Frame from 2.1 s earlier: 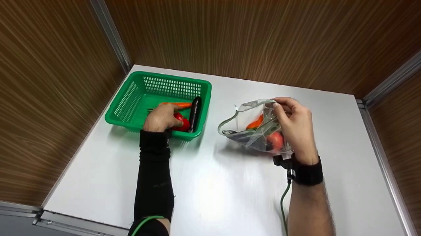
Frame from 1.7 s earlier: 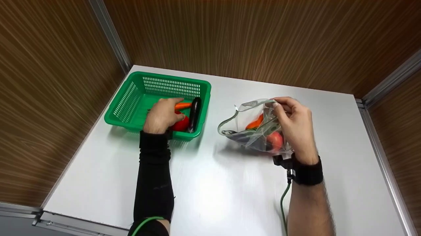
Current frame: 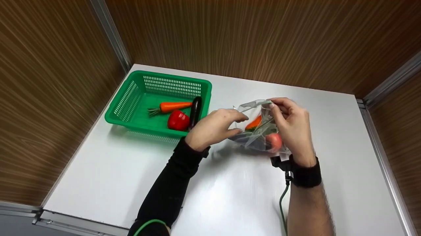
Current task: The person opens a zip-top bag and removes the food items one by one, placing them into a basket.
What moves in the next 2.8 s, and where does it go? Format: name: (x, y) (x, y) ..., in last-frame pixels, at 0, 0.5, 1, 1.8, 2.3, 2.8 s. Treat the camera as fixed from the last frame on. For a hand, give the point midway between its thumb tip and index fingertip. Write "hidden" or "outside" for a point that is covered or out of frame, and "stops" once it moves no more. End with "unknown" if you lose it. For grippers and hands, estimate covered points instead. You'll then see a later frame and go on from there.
orange carrot with green top: (253, 123) (248, 128) (252, 124) (254, 122) (250, 117) (244, 113)

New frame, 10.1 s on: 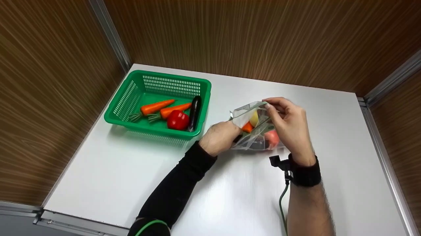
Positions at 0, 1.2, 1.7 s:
dark purple eggplant: (240, 139) (238, 126) (231, 119)
left hand: (239, 136) (234, 127) (225, 120)

